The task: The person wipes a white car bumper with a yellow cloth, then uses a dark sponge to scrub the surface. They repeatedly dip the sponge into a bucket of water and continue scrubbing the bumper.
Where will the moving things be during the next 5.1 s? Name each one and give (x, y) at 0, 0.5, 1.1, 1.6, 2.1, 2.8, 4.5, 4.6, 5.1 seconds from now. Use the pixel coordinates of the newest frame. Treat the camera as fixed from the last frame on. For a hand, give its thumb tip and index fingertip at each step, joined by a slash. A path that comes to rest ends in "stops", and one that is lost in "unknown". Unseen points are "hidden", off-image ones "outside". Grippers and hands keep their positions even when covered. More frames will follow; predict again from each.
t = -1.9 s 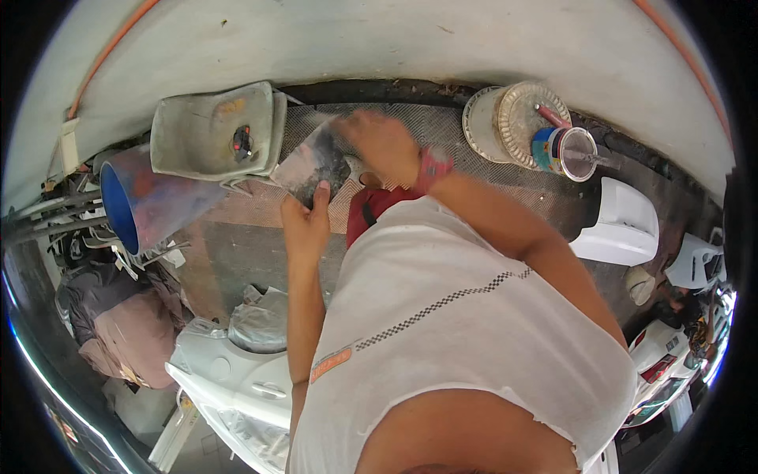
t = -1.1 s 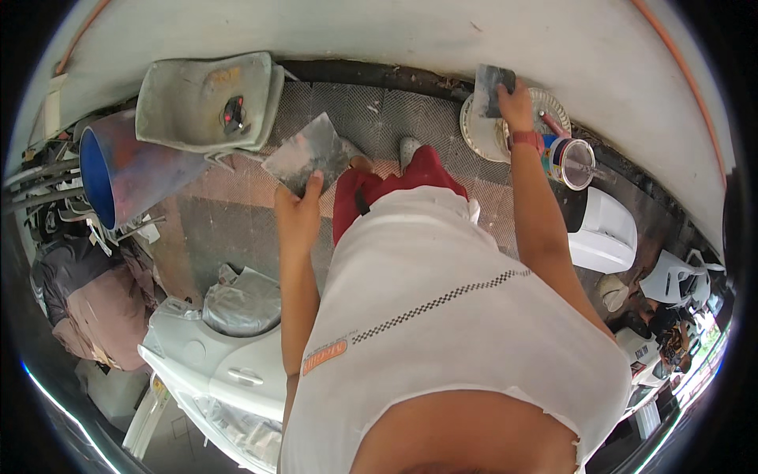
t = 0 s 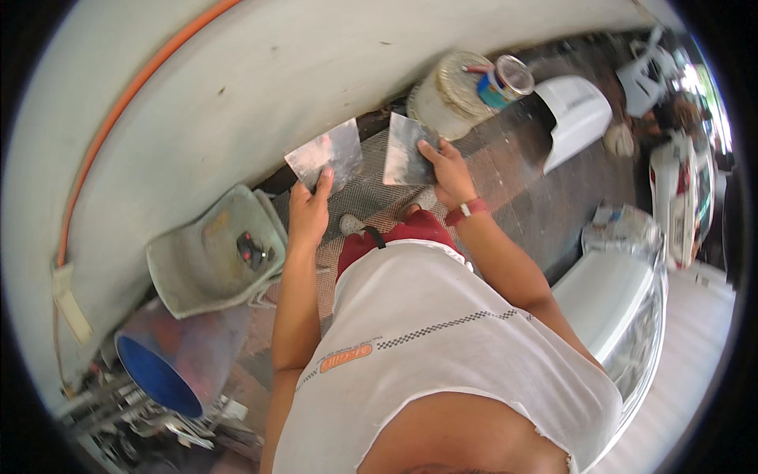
flat metal putty spreader: (326, 155) (408, 168) (505, 135) (506, 134) (432, 95) (435, 94) hidden hidden hidden
flat metal putty spreader: (410, 150) (429, 168) (537, 144) (504, 147) (433, 99) (435, 95) hidden hidden hidden
left hand: (324, 166)/(329, 161) (411, 184)/(406, 181) (498, 151)/(491, 141) (503, 142)/(497, 138) (430, 95)/(425, 91) (431, 102)/(419, 100) (685, 185)/(686, 175) (703, 195)/(706, 179) (704, 170)/(702, 151)
right hand: (415, 142)/(411, 137) (433, 168)/(432, 152) (520, 172)/(532, 149) (515, 169)/(512, 163) (488, 260)/(492, 265) (422, 281)/(422, 290) (586, 260)/(581, 266) (602, 251)/(598, 256) (632, 224)/(630, 226)

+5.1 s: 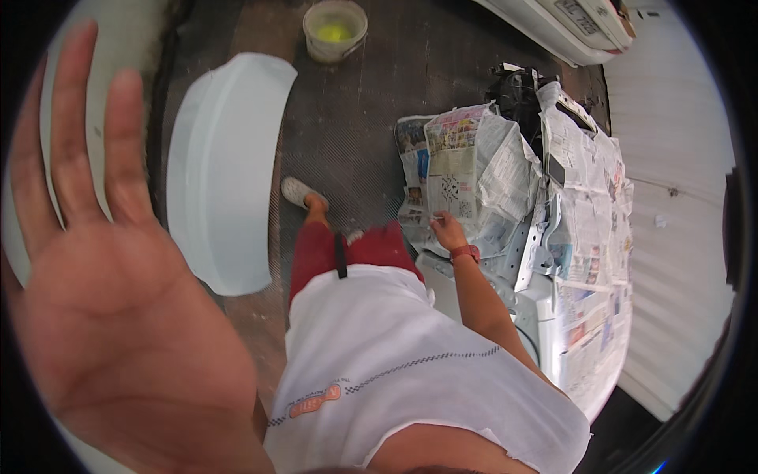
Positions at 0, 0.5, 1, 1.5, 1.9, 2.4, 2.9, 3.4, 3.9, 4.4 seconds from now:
open white plastic bucket: (335, 31) (335, 31) (335, 31) (335, 31) (325, 36) (325, 44) (320, 78) (310, 93) stops
right hand: (430, 220)/(435, 214) (382, 154)/(385, 146) (350, 71)/(356, 69) (336, 45)/(337, 32) (329, 45)/(336, 36) (336, 53)/(344, 45) (336, 95)/(346, 82) (327, 102)/(338, 86) (324, 100)/(333, 88) (322, 100)/(327, 88)

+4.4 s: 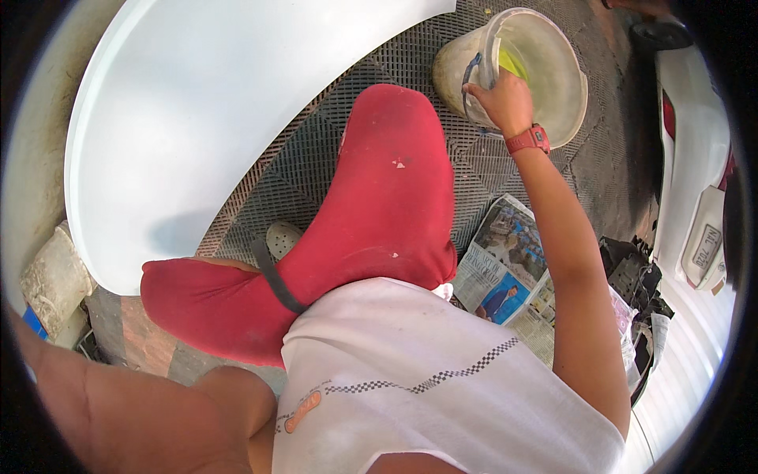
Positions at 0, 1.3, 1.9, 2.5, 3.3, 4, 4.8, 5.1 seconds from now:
open white plastic bucket: (515, 78) (517, 76) (517, 81) (515, 82) (527, 83) (537, 66) (551, 66) (532, 71)
right hand: (468, 87)/(491, 77) (465, 84)/(486, 72) (468, 79)/(500, 72) (468, 79)/(500, 72) (467, 80)/(498, 73) (476, 76)/(503, 67) stops

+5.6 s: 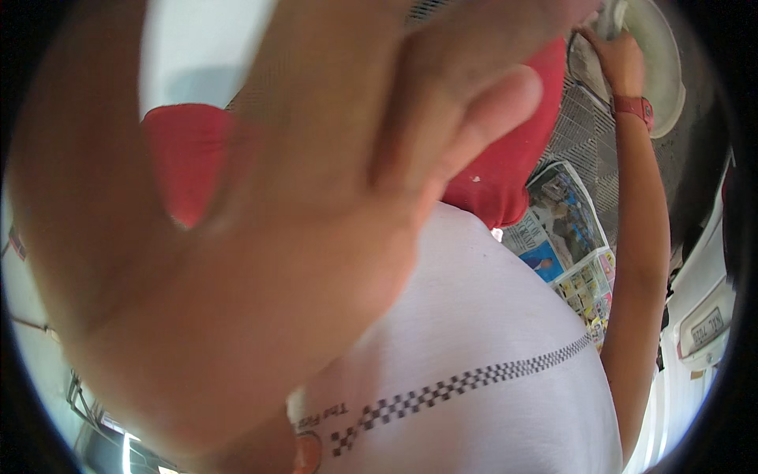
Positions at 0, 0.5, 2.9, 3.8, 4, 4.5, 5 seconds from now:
open white plastic bucket: (634, 59) (626, 58) (612, 54) stops
yellow cloth: hidden hidden (570, 46) (684, 95) (658, 72) (653, 76) hidden
right hand: (579, 27)/(610, 38) (577, 24)/(609, 38) (545, 49)/(551, 41) unknown

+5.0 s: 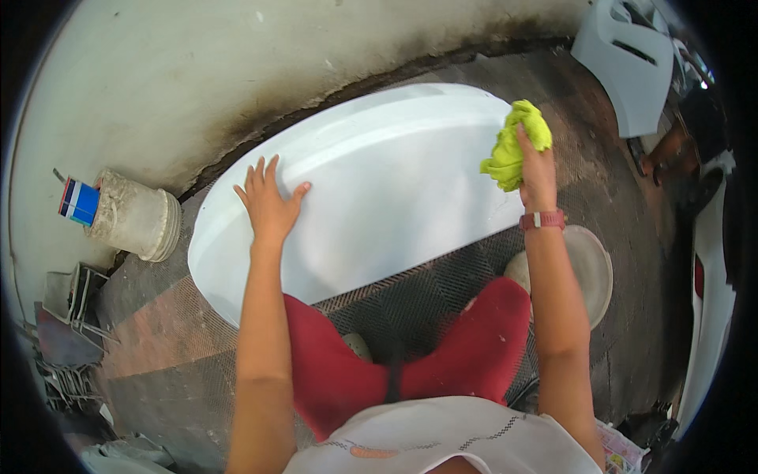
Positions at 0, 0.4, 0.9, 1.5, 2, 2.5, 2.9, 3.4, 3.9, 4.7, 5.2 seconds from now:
yellow cloth: (516, 145) (429, 117) (344, 138) (477, 140) (466, 179) (500, 203) (438, 239) (451, 227) (382, 209) (263, 266) (325, 163)
left hand: (305, 185)/(276, 158) (309, 188)/(279, 169) (304, 190)/(276, 169) (300, 189)/(274, 167) (291, 187)/(269, 168) (292, 185)/(268, 166) (291, 184)/(268, 165) (302, 185)/(275, 164) (316, 181)/(283, 162) (310, 172)/(285, 158) (340, 198)/(317, 156)
right hand: (521, 130)/(524, 122) (417, 116)/(430, 93) (321, 156)/(323, 145) (445, 156)/(461, 129) (458, 185)/(474, 158) (500, 198)/(515, 191) (429, 242)/(451, 227) (436, 235)/(451, 215) (380, 238)/(363, 218) (292, 284)/(274, 279) (343, 179)/(337, 154)

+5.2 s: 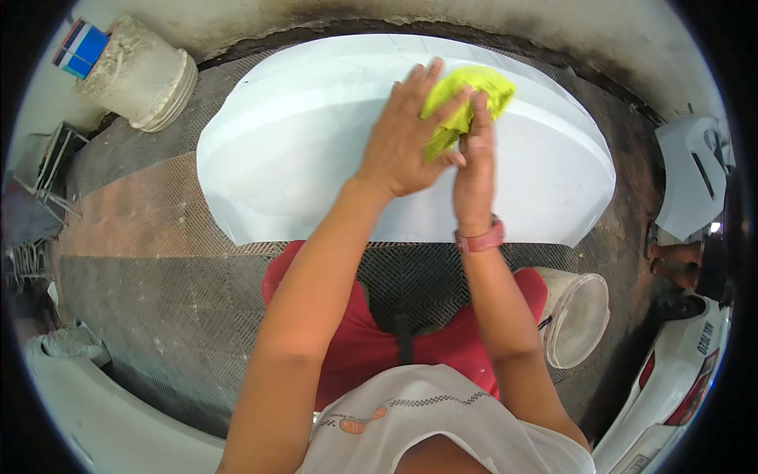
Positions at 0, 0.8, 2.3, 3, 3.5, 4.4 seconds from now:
yellow cloth: (467, 104) (226, 189) (447, 224) (573, 147) (429, 69) (542, 94)
left hand: (470, 154)/(469, 93) (210, 179)/(196, 188) (427, 232)/(427, 229) (458, 172)/(471, 112) (467, 176)/(476, 124) (450, 171)/(456, 119)
right hand: (477, 133)/(475, 100) (500, 78)/(503, 73) (489, 71)/(499, 64) (580, 153)/(585, 132) (418, 67)/(425, 62) (542, 103)/(544, 94)

